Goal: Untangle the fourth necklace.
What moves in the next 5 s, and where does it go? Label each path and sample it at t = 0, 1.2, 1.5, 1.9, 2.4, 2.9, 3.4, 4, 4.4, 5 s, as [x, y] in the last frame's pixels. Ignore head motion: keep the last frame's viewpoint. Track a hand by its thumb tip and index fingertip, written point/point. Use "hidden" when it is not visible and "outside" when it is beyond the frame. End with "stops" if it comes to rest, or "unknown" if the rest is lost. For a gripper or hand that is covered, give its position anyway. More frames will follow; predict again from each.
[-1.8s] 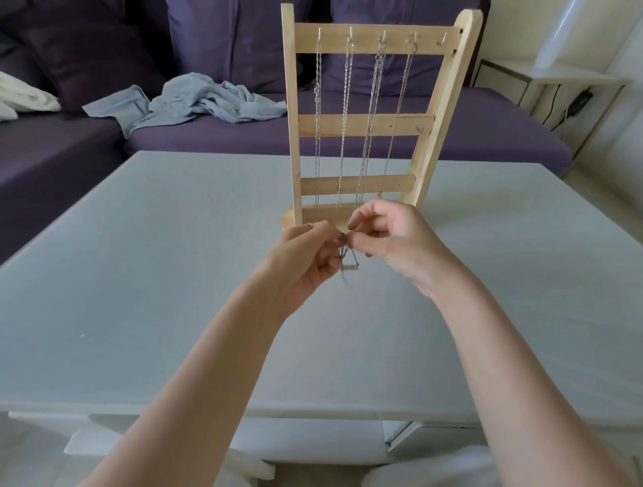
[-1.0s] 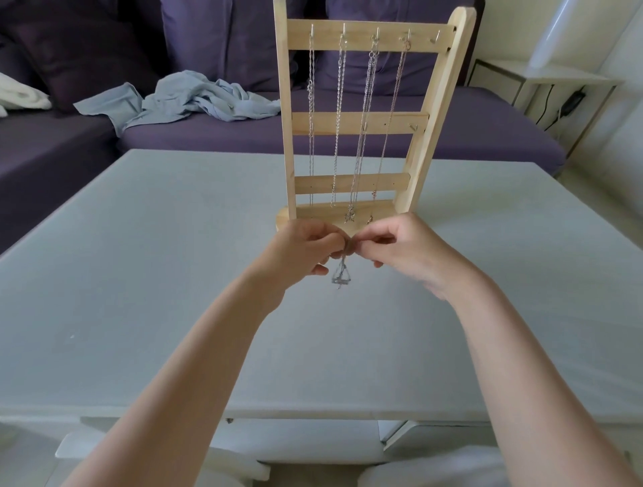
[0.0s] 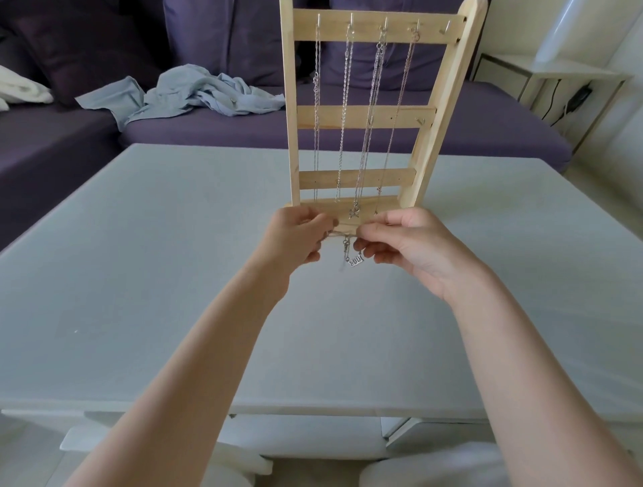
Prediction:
silver necklace with bar pendant: [350, 248] [361, 244] [354, 241] [355, 242] [358, 257] [350, 264] [354, 262] [348, 257] [363, 263] [349, 247]
left hand: [330, 222]/[342, 225] [347, 220]/[346, 223] [349, 216]/[341, 225] [343, 221]/[342, 227] [357, 228]/[352, 237] [344, 232]/[354, 232] [345, 240]/[356, 235] [351, 221]/[358, 231] [366, 224]/[371, 241] [344, 215]/[349, 222]
right hand: [355, 233]/[354, 236] [358, 221]/[360, 224] [364, 216]/[364, 221] [379, 207]/[392, 214] [364, 216]/[358, 223] [353, 234]/[351, 230] [348, 245]/[352, 240] [352, 236]/[357, 229] [366, 222]/[366, 227] [358, 244]/[350, 238]

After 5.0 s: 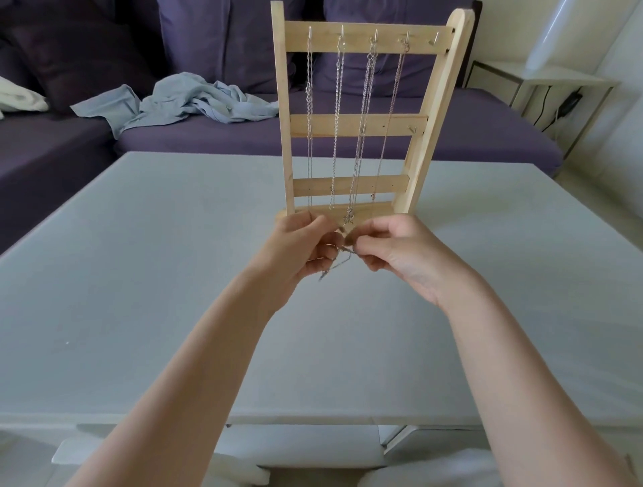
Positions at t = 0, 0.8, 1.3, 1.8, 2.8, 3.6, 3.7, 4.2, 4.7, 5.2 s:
silver necklace with bar pendant: [343, 254] [346, 257] [354, 259] [351, 245] [338, 260] [353, 259] [355, 255] [327, 265] [330, 264] [349, 276]
left hand: [337, 222]/[342, 229] [352, 229]/[350, 237] [360, 238]/[364, 247] [350, 235]/[350, 239] [340, 232]/[344, 233] [352, 244]/[361, 254] [353, 242]/[361, 253] [334, 237]/[340, 247] [332, 243]/[344, 258] [352, 256]/[359, 278]
right hand: [352, 250]/[344, 245] [352, 228]/[351, 234] [362, 212]/[367, 216] [362, 211]/[367, 207] [347, 257]/[347, 238] [370, 217]/[376, 212] [372, 215]/[379, 212] [361, 223]/[360, 221] [337, 250]/[337, 251] [349, 251]/[354, 256]

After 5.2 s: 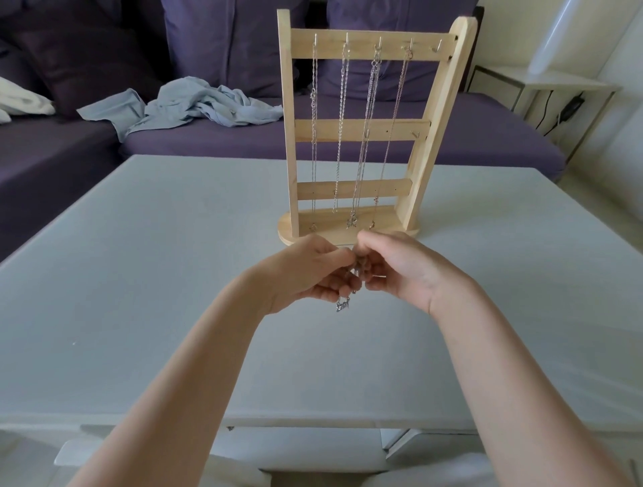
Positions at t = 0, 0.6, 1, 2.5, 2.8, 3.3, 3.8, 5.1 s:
silver necklace with bar pendant: [353, 279] [343, 248] [347, 251] [335, 269] [351, 270] [349, 274] [352, 264] [347, 272]
left hand: [356, 259]/[363, 281] [343, 243]/[346, 250] [352, 241]/[352, 247] [340, 247]/[345, 259] [349, 253]/[354, 270] [343, 243]/[353, 257] [364, 246]/[366, 257] [348, 249]/[353, 262]
right hand: [353, 254]/[357, 259] [364, 219]/[385, 234] [374, 206]/[385, 219] [349, 257]/[349, 259] [353, 247]/[357, 257] [348, 254]/[350, 261] [362, 242]/[367, 252] [353, 257]/[357, 244]

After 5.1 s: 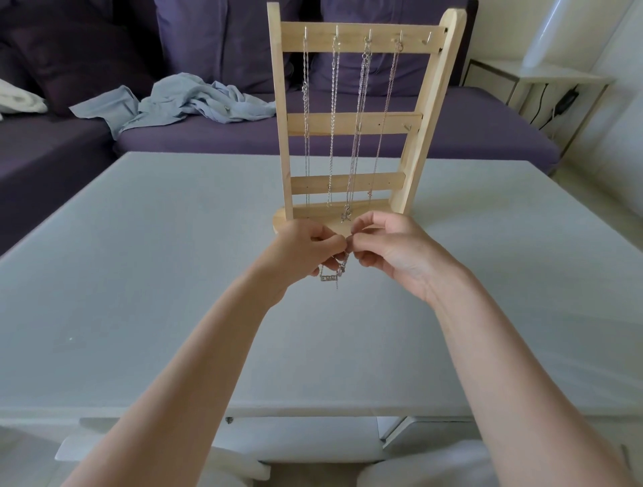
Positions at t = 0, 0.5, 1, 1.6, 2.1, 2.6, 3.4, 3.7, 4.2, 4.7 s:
silver necklace with bar pendant: [341, 264] [344, 249] [347, 244] [342, 246] [346, 260] [342, 264] [336, 239] [341, 247] [333, 245] [326, 266]
left hand: [341, 241]/[346, 254] [340, 242]/[336, 243] [332, 228]/[336, 231] [342, 233]/[346, 232] [344, 243]/[347, 242] [345, 246]/[350, 247] [320, 219]/[333, 225] [330, 230]/[331, 232] [317, 222]/[319, 219] [326, 234]/[330, 232]
right hand: [346, 249]/[350, 236] [355, 232]/[367, 218] [345, 234]/[341, 229] [344, 231]/[344, 235] [347, 243]/[344, 243] [350, 247]/[346, 252] [360, 226]/[355, 233] [361, 221]/[360, 224] [348, 223]/[344, 218] [333, 245]/[333, 245]

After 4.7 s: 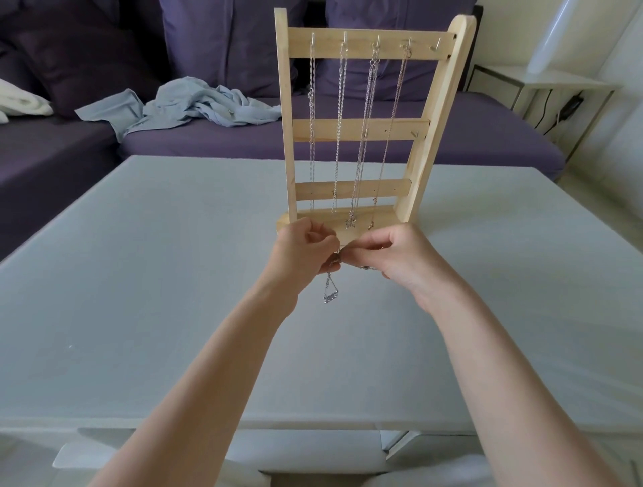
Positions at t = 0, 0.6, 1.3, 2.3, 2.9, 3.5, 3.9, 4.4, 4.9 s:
silver necklace with bar pendant: [331, 275] [347, 282] [344, 260] [346, 271] [357, 274] [344, 250] [333, 251] [337, 263] [332, 256]
left hand: [331, 242]/[336, 240] [361, 265]/[358, 243] [345, 248]/[346, 231] [347, 243]/[354, 248] [345, 245]/[358, 259] [338, 233]/[342, 238] [316, 231]/[331, 230] [327, 232]/[329, 237] [323, 229]/[323, 231]
right hand: [339, 253]/[339, 253] [354, 257]/[358, 261] [351, 240]/[349, 246] [351, 236]/[351, 244] [347, 252]/[346, 259] [360, 223]/[365, 221] [355, 220]/[361, 215] [340, 243]/[337, 246] [351, 230]/[350, 234]

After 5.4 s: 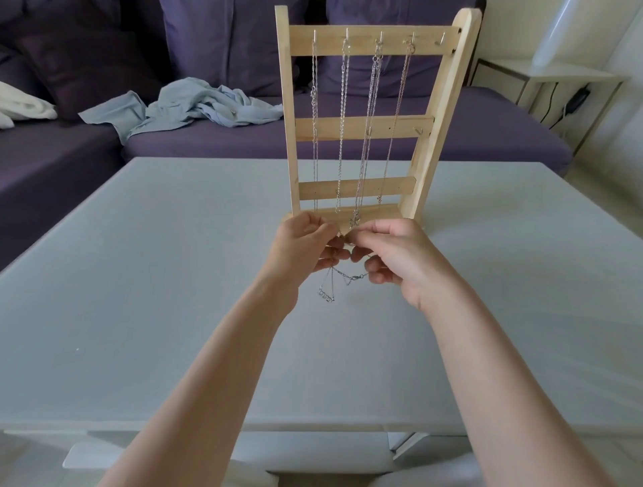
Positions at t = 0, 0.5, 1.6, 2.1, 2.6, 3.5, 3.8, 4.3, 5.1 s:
silver necklace with bar pendant: [337, 273] [343, 269] [348, 260] [357, 266] [362, 261] [368, 243] [363, 240] [355, 242] [361, 255]
left hand: [334, 225]/[337, 227] [339, 223]/[343, 228] [340, 229]/[342, 232] [359, 251]/[362, 252] [353, 245]/[355, 249] [356, 248]/[358, 253] [345, 239]/[358, 238] [340, 236]/[347, 232] [328, 222]/[331, 222]
right hand: [349, 239]/[344, 242] [357, 234]/[357, 237] [381, 219]/[374, 223] [382, 220]/[380, 224] [377, 224]/[378, 226] [386, 230]/[382, 212] [373, 237]/[368, 207] [362, 251]/[347, 224] [380, 241]/[361, 221]

